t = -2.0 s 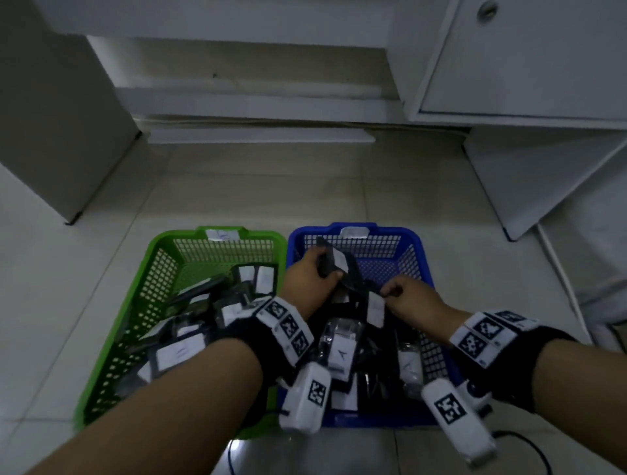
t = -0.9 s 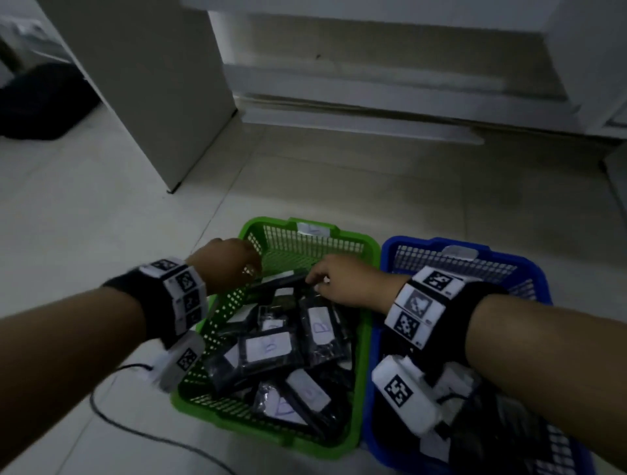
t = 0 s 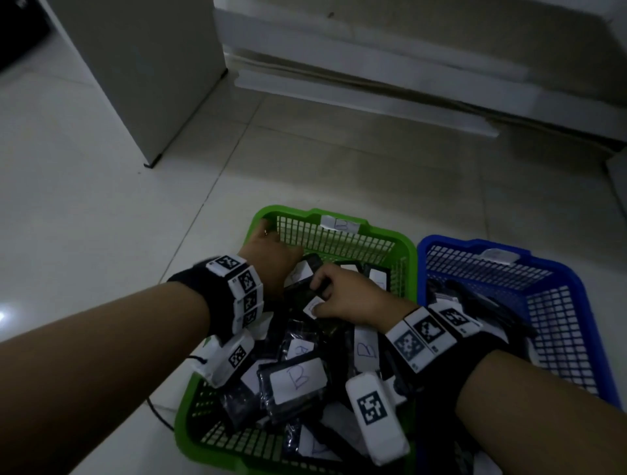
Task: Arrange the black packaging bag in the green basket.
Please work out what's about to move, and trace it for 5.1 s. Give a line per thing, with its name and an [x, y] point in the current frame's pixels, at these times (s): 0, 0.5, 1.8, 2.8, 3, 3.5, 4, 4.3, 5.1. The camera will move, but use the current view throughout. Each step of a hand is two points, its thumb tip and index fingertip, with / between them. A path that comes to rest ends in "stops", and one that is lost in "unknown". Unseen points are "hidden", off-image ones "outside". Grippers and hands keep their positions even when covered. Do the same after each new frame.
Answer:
black packaging bag with white label: [302, 271] [303, 258] [305, 253] hidden hidden hidden hidden hidden hidden
black packaging bag with white label: [377, 278] hidden hidden hidden hidden [360, 264] [353, 267] [350, 265] [356, 264]
black packaging bag with small label: [349, 269] hidden [347, 276] [329, 274] [336, 276] [335, 256] hidden hidden hidden
black packaging bag with white label: [365, 349] [365, 349] [365, 349] [365, 349] [365, 349] [365, 349] [365, 349] [365, 349] [352, 315]
left hand: [293, 291]/[291, 259] [287, 260]/[294, 248] [298, 290]/[324, 267] [317, 277]/[313, 269] [314, 276]/[319, 259] [316, 276]/[328, 263] [313, 278]/[325, 268] [307, 277]/[327, 262] [297, 284]/[322, 276]
right hand: [312, 312]/[313, 290] [327, 297]/[317, 282] [362, 287]/[359, 288] [319, 273]/[322, 281] [329, 274]/[332, 279] [345, 251]/[351, 244] [350, 272]/[348, 256] [349, 271]/[351, 252] [332, 304]/[354, 280]

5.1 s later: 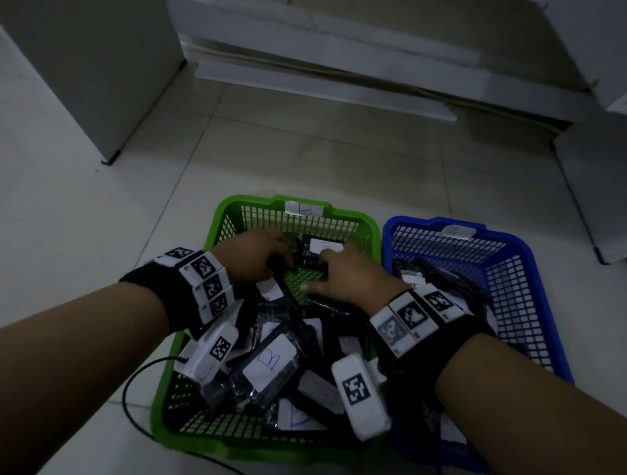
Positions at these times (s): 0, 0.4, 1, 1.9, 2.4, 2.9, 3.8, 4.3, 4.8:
black packaging bag with small label: hidden [268, 240] [273, 235] hidden hidden [264, 264] [265, 267] [273, 259] [273, 265]
left hand: [269, 272]/[293, 262] [255, 309]/[280, 276] [248, 296]/[267, 259] [262, 277]/[277, 262] [249, 294]/[285, 276] [260, 302]/[293, 286] [255, 258]/[266, 245] [251, 272]/[264, 252] [252, 266]/[273, 244]
right hand: [304, 288]/[325, 264] [312, 310]/[318, 272] [300, 255]/[288, 247] [315, 292]/[314, 266] [323, 279]/[313, 272] [319, 327]/[317, 305] [344, 251]/[329, 249] [317, 295]/[319, 251] [317, 308]/[314, 272]

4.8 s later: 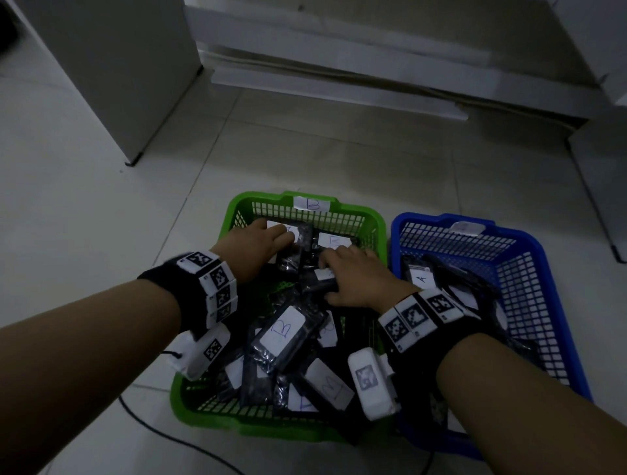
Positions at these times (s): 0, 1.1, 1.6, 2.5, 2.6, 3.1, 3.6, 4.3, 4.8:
black packaging bag with small label: [284, 259] [267, 265] [267, 265] [262, 275] [271, 279] [280, 272] [262, 262] stops
black packaging bag with white label: [283, 330] [280, 346] [253, 374] [253, 378] [253, 378] [253, 378] [253, 378] [277, 348] [299, 299]
black packaging bag with white label: hidden hidden [301, 272] [263, 315] [263, 313] [263, 313] [272, 317] [262, 314] [262, 314]
left hand: [265, 260]/[285, 240] [304, 333]/[305, 295] [265, 357]/[284, 320] [247, 275]/[249, 260] [257, 280]/[256, 268] [260, 300]/[270, 280] [263, 335]/[264, 336] [233, 323]/[242, 313] [243, 272]/[253, 261]
right hand: [327, 301]/[324, 267] [345, 334]/[344, 293] [308, 264]/[307, 253] [293, 318]/[283, 316] [302, 311]/[301, 308] [325, 314]/[316, 300] [330, 329]/[312, 297] [290, 327]/[274, 311] [321, 280]/[313, 268]

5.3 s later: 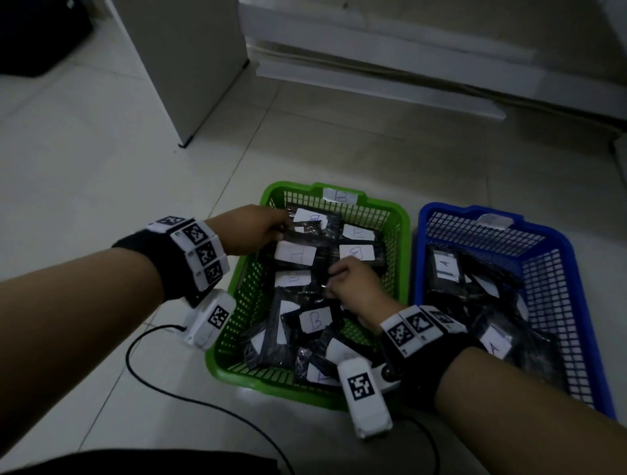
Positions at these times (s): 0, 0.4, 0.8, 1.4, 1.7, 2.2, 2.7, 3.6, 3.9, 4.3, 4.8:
black packaging bag with white label: [331, 284] [341, 298] [342, 301] [342, 305] [342, 307] [342, 307] [342, 307] [342, 307] hidden hidden hidden
black packaging bag with white label: [283, 323] [283, 323] [283, 323] [283, 323] [283, 323] [283, 323] [283, 323] [283, 323] [294, 341] [289, 297] [285, 286]
black packaging bag with white label: [346, 355] [346, 355] [346, 355] [346, 355] [346, 355] [346, 355] [346, 355] [346, 355] [349, 358] [343, 296] [332, 320]
black packaging bag with white label: [315, 319] [315, 319] [315, 319] [341, 290] [351, 283] [348, 293] stops
black packaging bag with white label: [296, 254] [303, 273] [302, 281] [297, 279] [296, 275] [294, 276] [297, 277] [296, 275] [297, 279] hidden hidden
left hand: [282, 236]/[290, 229] [286, 259]/[292, 255] [291, 285]/[323, 275] [294, 290]/[317, 259] [288, 289]/[302, 255] [285, 293]/[299, 259] [286, 290]/[300, 264] [293, 292]/[299, 276] [291, 326]/[300, 299] [291, 265]/[307, 246] [295, 251]/[303, 240]
right hand: [328, 290]/[326, 274] [354, 284]/[339, 277] [343, 302]/[320, 291] [356, 284]/[351, 274] [380, 281]/[374, 279] [371, 284]/[357, 283] [352, 303]/[349, 279] [341, 289]/[341, 280] [327, 370]/[336, 338] [343, 288]/[325, 273] [319, 312]/[315, 296]

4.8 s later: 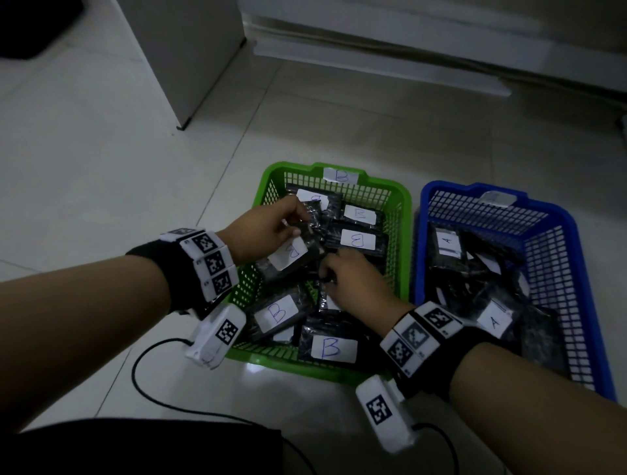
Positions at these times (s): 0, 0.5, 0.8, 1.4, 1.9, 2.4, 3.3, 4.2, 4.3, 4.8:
black packaging bag with white label: [288, 254] [287, 244] [292, 239] [299, 273] [300, 250] [295, 254] [297, 251] [301, 255] stops
black packaging bag with white label: [334, 349] [334, 349] [334, 349] [334, 349] [334, 349] [334, 349] [334, 349] [345, 285] stops
black packaging bag with white label: [277, 313] [281, 294] [302, 273] [350, 256] [342, 245] [352, 248] stops
black packaging bag with white label: [284, 335] [284, 335] [284, 335] [284, 335] [284, 335] [272, 316] [276, 304] [293, 294] [294, 295] [292, 280]
left hand: [297, 230]/[305, 219] [289, 218]/[298, 208] [295, 215]/[309, 207] [298, 293]/[317, 253] [298, 267]/[308, 227] [286, 270]/[312, 218] [284, 274]/[306, 224] [276, 321]/[302, 266] [278, 320]/[305, 266] [282, 303]/[298, 253]
right hand: [321, 290]/[317, 275] [300, 296]/[304, 279] [323, 270]/[321, 257] [380, 261]/[367, 248] [343, 262]/[333, 255] [278, 314]/[278, 282] [306, 293]/[309, 296] [342, 283]/[340, 283] [342, 282]/[334, 274] [348, 284]/[337, 272]

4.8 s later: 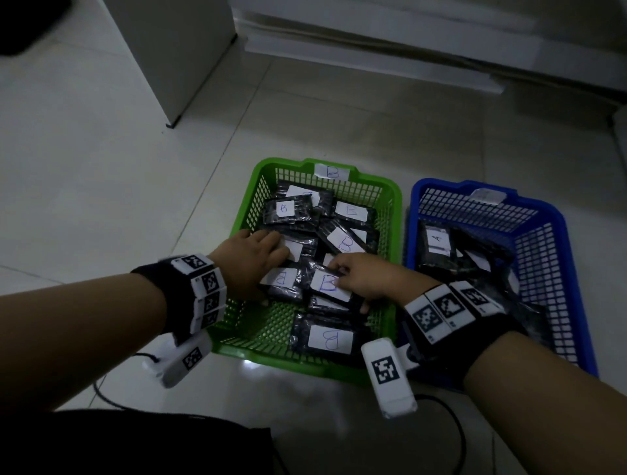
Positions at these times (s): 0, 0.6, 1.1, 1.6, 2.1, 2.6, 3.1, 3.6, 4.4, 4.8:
black packaging bag with small label: [286, 209] [286, 209] [286, 209] [286, 209] [286, 209] [286, 209] [286, 209] [286, 209] [286, 209] [298, 219]
black packaging bag with white label: [330, 305] [330, 305] [330, 305] [330, 305] [340, 293] [323, 297] [325, 309] [332, 297] stops
black packaging bag with white label: [330, 284] [263, 318] [259, 325] [261, 324] [261, 324] [261, 324] [261, 324] [263, 325] [254, 319] [257, 320]
black packaging bag with white label: [344, 241] [344, 241] [344, 241] [338, 247] [348, 236] [348, 236] [348, 236] [348, 236] [348, 236] [334, 231]
left hand: [271, 302]/[288, 252] [258, 267]/[277, 266] [252, 277]/[275, 271] [274, 271]/[300, 263] [284, 263]/[303, 255] [284, 270]/[314, 267] [257, 275]/[278, 282] [244, 286]/[263, 289] [244, 279]/[262, 286] [285, 229]/[304, 202]
right hand: [338, 283]/[327, 271] [285, 315]/[273, 303] [292, 311]/[275, 318] [350, 263]/[345, 244] [344, 283]/[333, 273] [319, 307]/[324, 290] [324, 320]/[332, 302] [274, 325]/[264, 307] [285, 333]/[269, 327] [350, 251]/[334, 239]

